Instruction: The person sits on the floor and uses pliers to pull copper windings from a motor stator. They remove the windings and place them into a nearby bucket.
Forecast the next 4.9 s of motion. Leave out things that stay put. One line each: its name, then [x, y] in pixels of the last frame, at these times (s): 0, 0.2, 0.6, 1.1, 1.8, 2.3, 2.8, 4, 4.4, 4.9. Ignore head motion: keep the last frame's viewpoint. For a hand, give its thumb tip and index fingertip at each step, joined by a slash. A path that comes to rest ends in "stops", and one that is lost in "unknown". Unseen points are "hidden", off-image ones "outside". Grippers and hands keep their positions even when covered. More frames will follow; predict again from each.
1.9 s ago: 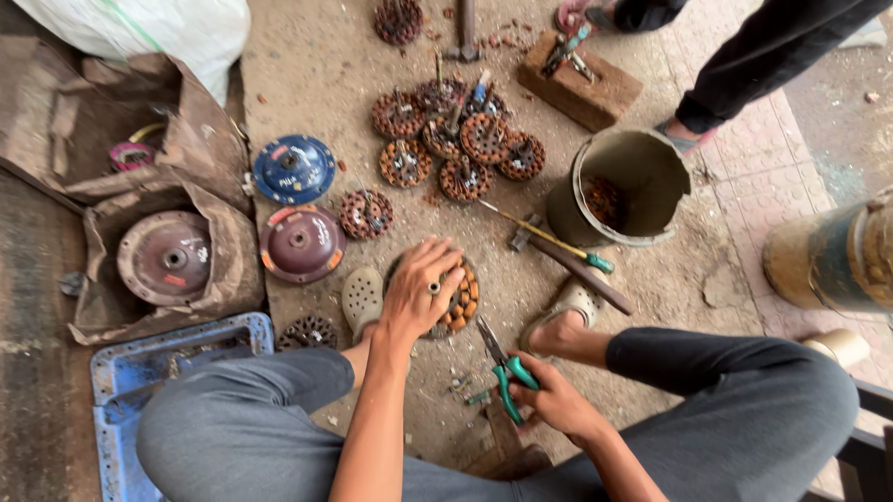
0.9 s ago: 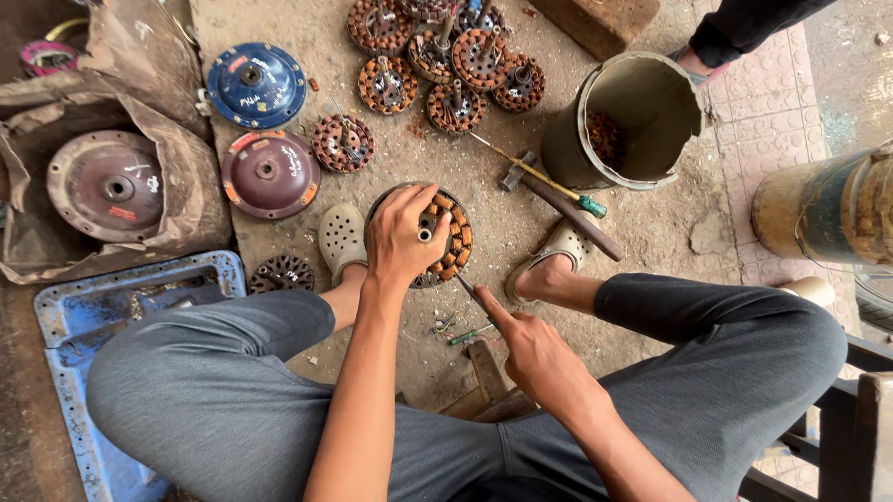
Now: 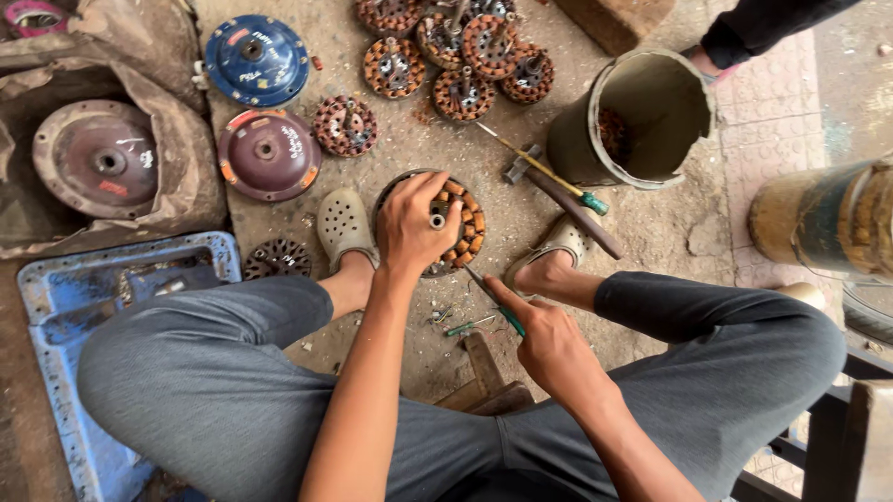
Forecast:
green-handled pliers: [500, 303] [498, 301] [492, 309] [490, 283] [493, 281] [502, 283] [492, 274] [500, 252] [506, 251] [515, 255]
right hand: [539, 337]/[494, 276] [531, 325]/[506, 283] [517, 336]/[500, 300] [505, 310]/[494, 272] [504, 306]/[495, 269] [491, 289]/[489, 257] [488, 291]/[498, 268] [512, 270]/[510, 215] [515, 258]/[514, 212] [514, 276]/[520, 250]

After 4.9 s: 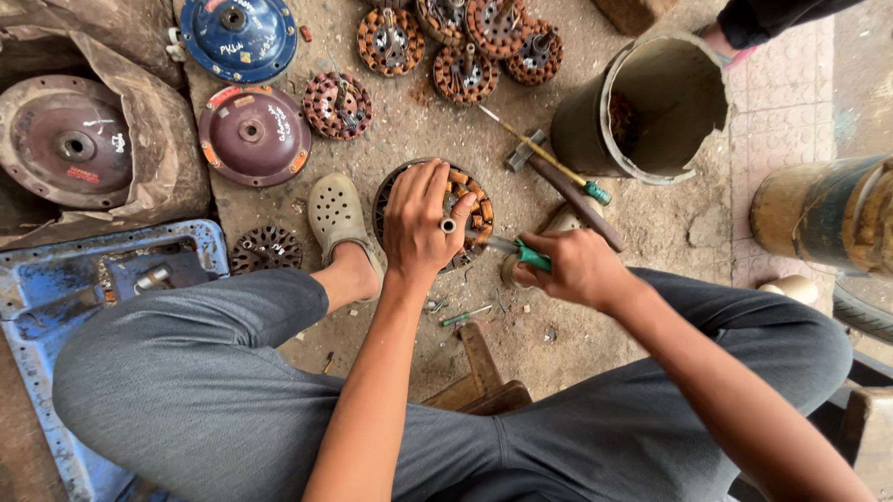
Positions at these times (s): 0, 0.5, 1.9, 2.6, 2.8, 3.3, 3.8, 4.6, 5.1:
green-handled pliers: [519, 251] [503, 310] [666, 208] [796, 238] [623, 247] [514, 304] [508, 287] [505, 282] [502, 293]
copper winding bundle: [477, 238] [469, 276] hidden hidden hidden hidden hidden hidden hidden
left hand: [470, 193]/[441, 164] [465, 191]/[442, 163] [471, 193]/[456, 168] [473, 201]/[466, 178] stops
right hand: [518, 273]/[524, 245] [513, 303]/[498, 321] [647, 254]/[658, 190] [757, 285]/[789, 186] [617, 301]/[606, 235] [514, 333]/[505, 275] [539, 316]/[517, 273] [532, 315]/[513, 272] [501, 301]/[498, 284]

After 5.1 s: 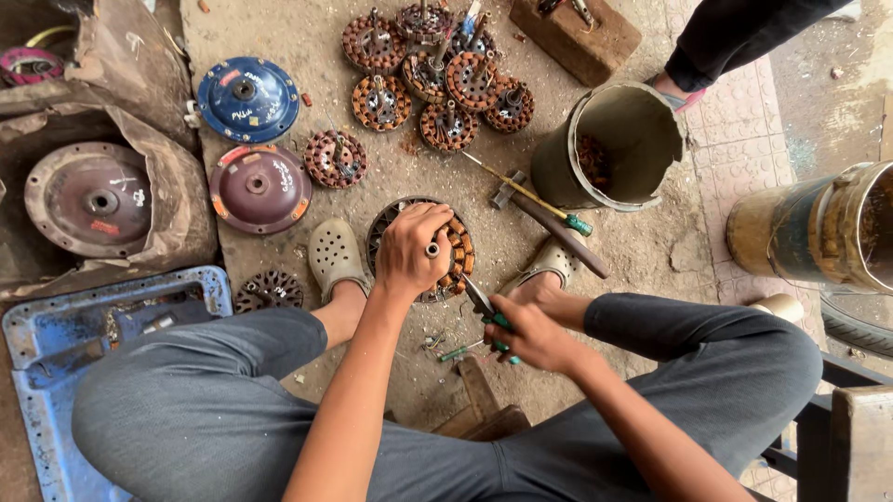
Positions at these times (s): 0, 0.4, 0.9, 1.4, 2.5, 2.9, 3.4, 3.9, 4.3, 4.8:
green-handled pliers: [490, 315] [489, 314] [509, 279] [493, 310] [491, 303] [502, 317] [497, 300] [505, 296] [494, 337] [610, 278]
frayed copper winding bundle: hidden hidden hidden hidden hidden hidden hidden [460, 276] [457, 296] [597, 229]
left hand: [440, 229]/[446, 212] [440, 230]/[447, 214] [440, 230]/[447, 213] [441, 223]/[445, 213] [436, 222]/[437, 214] stops
right hand: [489, 323]/[486, 307] [486, 313]/[481, 331] [512, 298]/[520, 254] [499, 310]/[489, 334] [522, 328]/[511, 289] [511, 339]/[491, 338] [512, 315]/[508, 284] [515, 316]/[517, 317] [502, 357]/[493, 374] [605, 304]/[596, 301]

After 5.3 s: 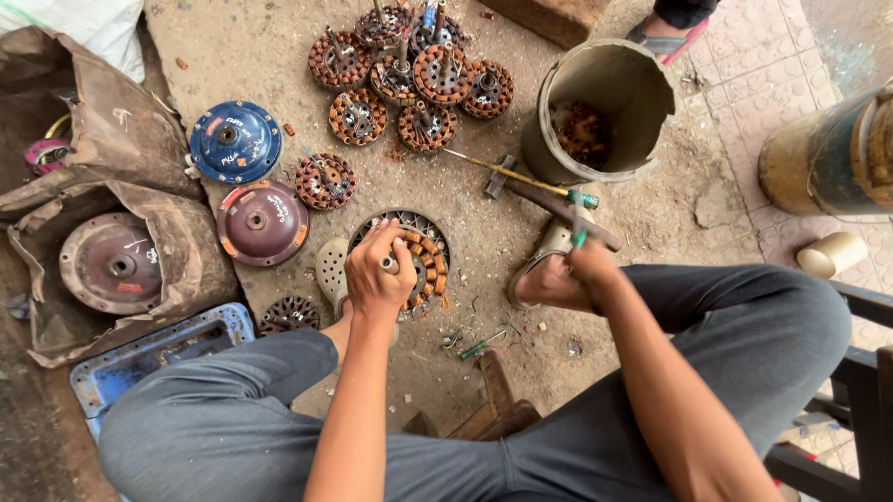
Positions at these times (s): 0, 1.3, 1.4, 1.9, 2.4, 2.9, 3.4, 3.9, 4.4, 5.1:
green-handled pliers: [578, 230] [492, 320] [495, 318] [437, 310] [466, 314] [631, 240] [475, 311] [476, 293] [490, 303] [665, 220]
left hand: [395, 236]/[398, 228] [394, 227]/[404, 232] [393, 224]/[399, 232] [390, 215]/[390, 233] [392, 212]/[388, 226] [391, 227]/[396, 238] [396, 218]/[391, 231] [397, 222]/[391, 237] [394, 227]/[393, 249] [393, 239]/[395, 218]
right hand: [559, 258]/[555, 253] [493, 343]/[489, 305] [495, 334]/[491, 298] [430, 316]/[438, 298] [462, 320]/[465, 310] [611, 231]/[607, 232] [493, 336]/[457, 292] [495, 311]/[433, 289] [483, 311]/[461, 265] [654, 230]/[648, 182]

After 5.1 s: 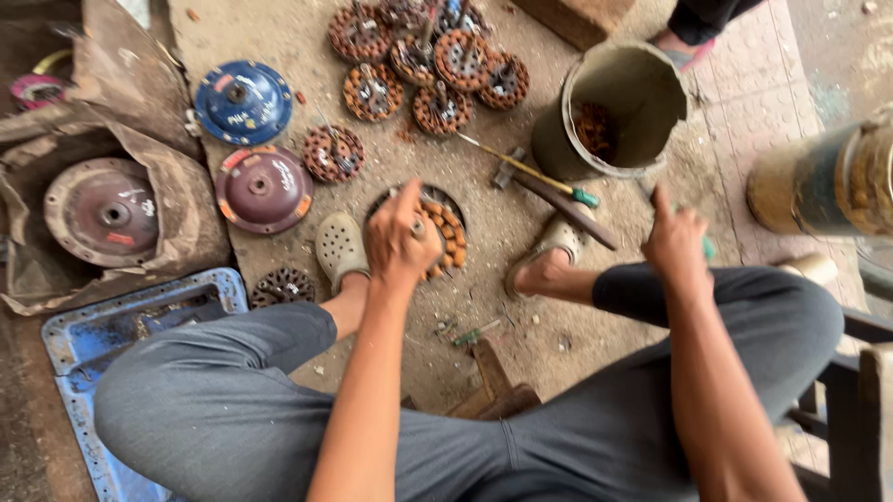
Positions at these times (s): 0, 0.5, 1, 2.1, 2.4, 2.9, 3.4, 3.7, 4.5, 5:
green-handled pliers: [673, 220] [510, 297] [518, 289] [511, 306] [497, 325] [481, 310] [480, 297] [479, 297] [478, 285] [493, 311]
left hand: [415, 211]/[418, 191] [423, 214]/[421, 204] [436, 245]/[416, 264] [441, 217]/[434, 182] [445, 228]/[427, 187] [447, 228]/[426, 190] stops
right hand: [662, 229]/[660, 182] [516, 314]/[505, 273] [518, 313]/[510, 269] [517, 333]/[501, 281] [502, 349]/[491, 292] [500, 345]/[492, 289] [503, 337]/[491, 282] [506, 336]/[491, 280] [508, 329]/[494, 278] [482, 312]/[490, 326]

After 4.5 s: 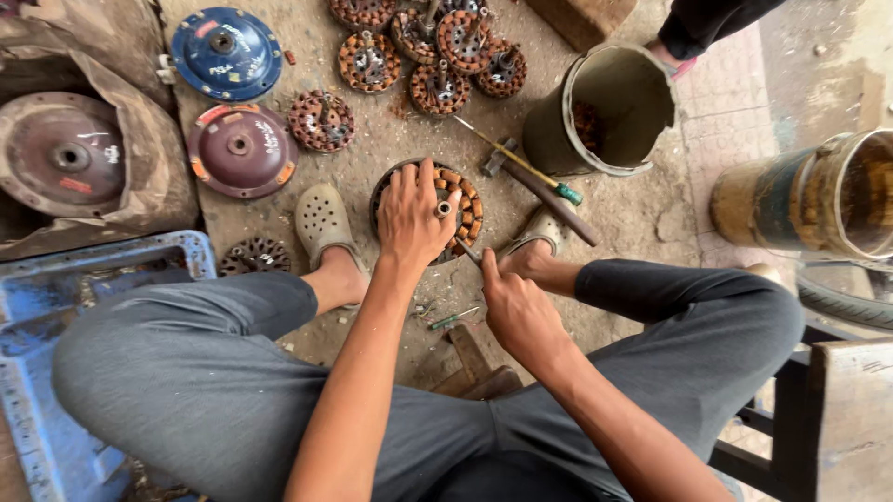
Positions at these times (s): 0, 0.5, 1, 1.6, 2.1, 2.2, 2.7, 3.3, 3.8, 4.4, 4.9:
green-handled pliers: [477, 261] [492, 286] [483, 297] [473, 317] [666, 163] [636, 165] [512, 263] [501, 274] [490, 259] [494, 270] [488, 262]
copper winding bundle: hidden [460, 248] [463, 252] [591, 180] [701, 118] [674, 113] hidden hidden hidden hidden hidden
right hand: [505, 305]/[494, 254] [482, 287]/[487, 302] [486, 296]/[462, 298] [487, 313]/[475, 325] [635, 178]/[639, 170] [602, 205]/[614, 196] [511, 283]/[492, 255] [516, 295]/[502, 252] [535, 286]/[488, 242] [512, 304]/[479, 257] [517, 281]/[493, 242]

